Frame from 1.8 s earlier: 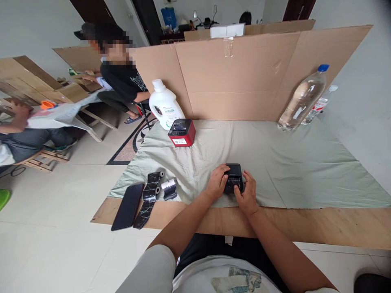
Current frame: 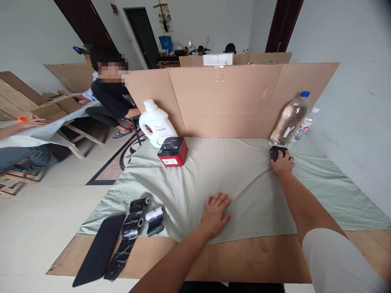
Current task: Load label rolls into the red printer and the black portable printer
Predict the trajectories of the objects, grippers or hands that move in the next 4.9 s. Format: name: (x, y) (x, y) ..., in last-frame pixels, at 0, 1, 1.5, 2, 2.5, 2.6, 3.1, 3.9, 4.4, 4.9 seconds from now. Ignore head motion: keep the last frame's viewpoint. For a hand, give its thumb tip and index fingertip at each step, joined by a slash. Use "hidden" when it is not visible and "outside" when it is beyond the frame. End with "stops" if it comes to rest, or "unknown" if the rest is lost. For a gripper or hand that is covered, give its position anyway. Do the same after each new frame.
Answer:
red and black label printer: (173, 151) (173, 151) (193, 158) (228, 201) (228, 203) stops
black label roll: hidden hidden hidden hidden hidden hidden hidden hidden (222, 199) (162, 220)
left hand: (230, 212)/(232, 203) (160, 150)/(161, 151) (184, 162)/(185, 159) (219, 217)/(212, 202) (214, 210)/(217, 187) (214, 211)/(217, 187) (216, 210)/(209, 181) (233, 201)/(229, 197) (225, 206)/(226, 195) (171, 215)/(173, 205)
right hand: (272, 158)/(279, 151) (194, 164)/(197, 152) unknown

